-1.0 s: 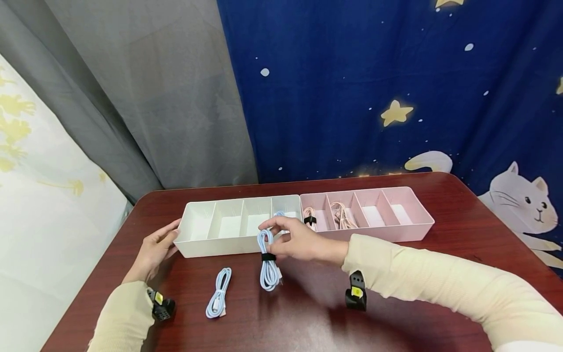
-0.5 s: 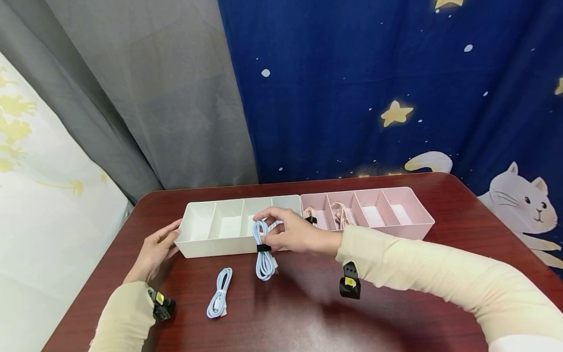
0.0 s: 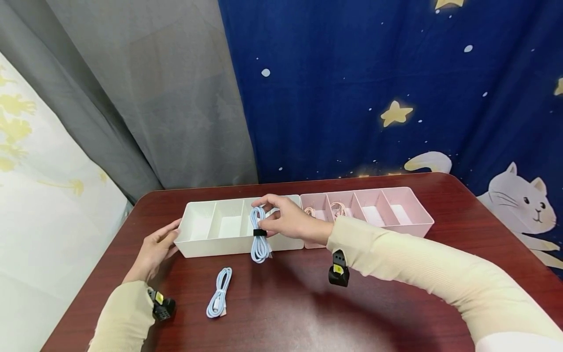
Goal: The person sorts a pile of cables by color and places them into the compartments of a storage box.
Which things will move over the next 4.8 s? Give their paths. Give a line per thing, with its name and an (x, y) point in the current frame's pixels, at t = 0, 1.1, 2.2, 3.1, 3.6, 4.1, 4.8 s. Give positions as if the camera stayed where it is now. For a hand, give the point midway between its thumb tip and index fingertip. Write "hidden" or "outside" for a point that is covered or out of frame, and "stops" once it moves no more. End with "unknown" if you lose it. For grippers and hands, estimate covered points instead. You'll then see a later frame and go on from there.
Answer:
blue cable with black strap: (259, 235) (256, 211) (256, 204) (255, 216) (253, 219) stops
right hand: (250, 216) (250, 194) (251, 188) (249, 201) (246, 206) (244, 212) (243, 211)

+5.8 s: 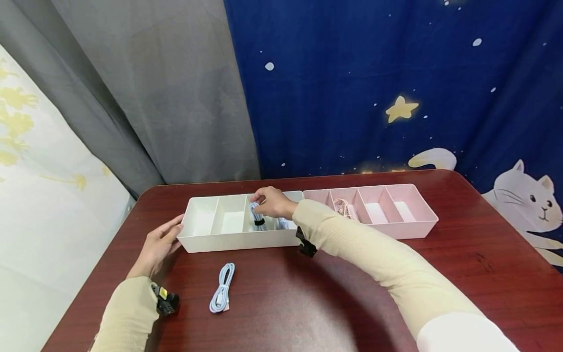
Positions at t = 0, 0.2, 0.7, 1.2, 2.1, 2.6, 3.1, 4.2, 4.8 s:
right hand: (248, 207) (248, 206) (253, 203) (255, 210) (250, 231) (243, 243) (235, 255) (231, 272) (228, 268)

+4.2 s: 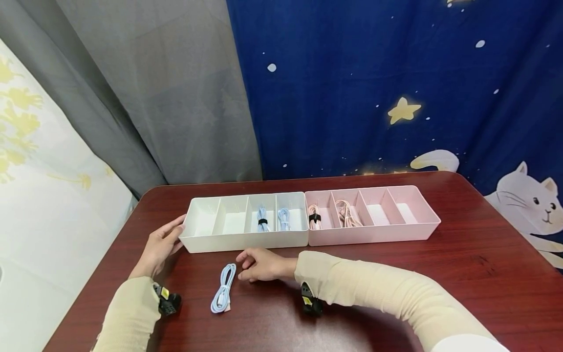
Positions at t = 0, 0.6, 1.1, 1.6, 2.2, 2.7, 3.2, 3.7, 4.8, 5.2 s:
coiled light blue cable: (223, 288) (223, 288) (223, 288) (224, 288) (223, 288) (224, 289) (225, 288) (227, 285) (238, 290) (240, 291)

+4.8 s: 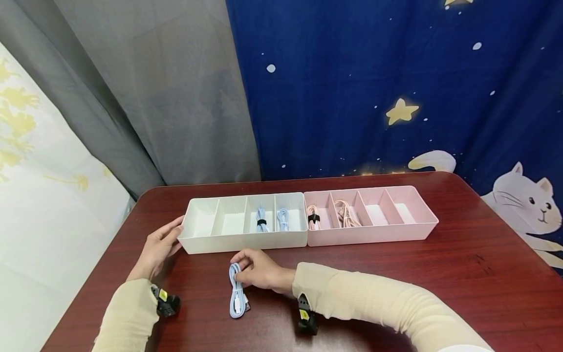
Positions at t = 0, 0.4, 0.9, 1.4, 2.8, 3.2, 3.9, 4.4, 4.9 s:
coiled light blue cable: (238, 290) (239, 292) (242, 285) (239, 284) (232, 245) (233, 233) (229, 216) (227, 210) (224, 205)
right hand: (227, 274) (230, 274) (232, 269) (229, 266) (221, 226) (222, 213) (220, 198) (216, 192) (215, 187)

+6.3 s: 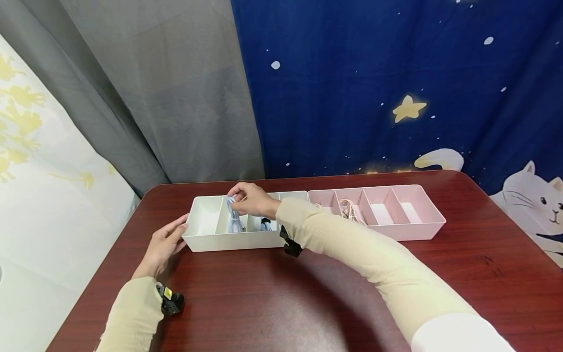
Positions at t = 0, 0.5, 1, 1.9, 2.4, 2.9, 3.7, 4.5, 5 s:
right hand: (224, 203) (226, 208) (223, 210) (221, 216) (221, 214) (222, 213) (224, 208) (230, 215) (235, 234)

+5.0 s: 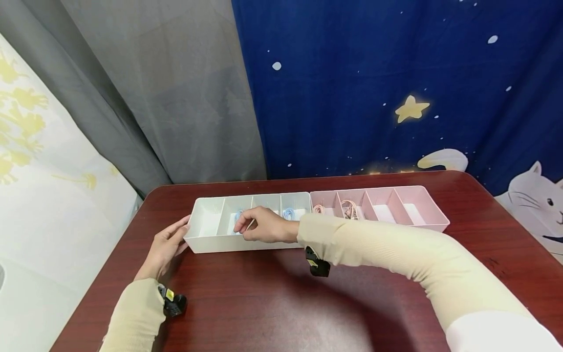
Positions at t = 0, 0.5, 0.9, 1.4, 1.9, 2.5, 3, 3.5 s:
right hand: (236, 235) (250, 247) (266, 244) (279, 242) (298, 236) (320, 231) (334, 227) (344, 218)

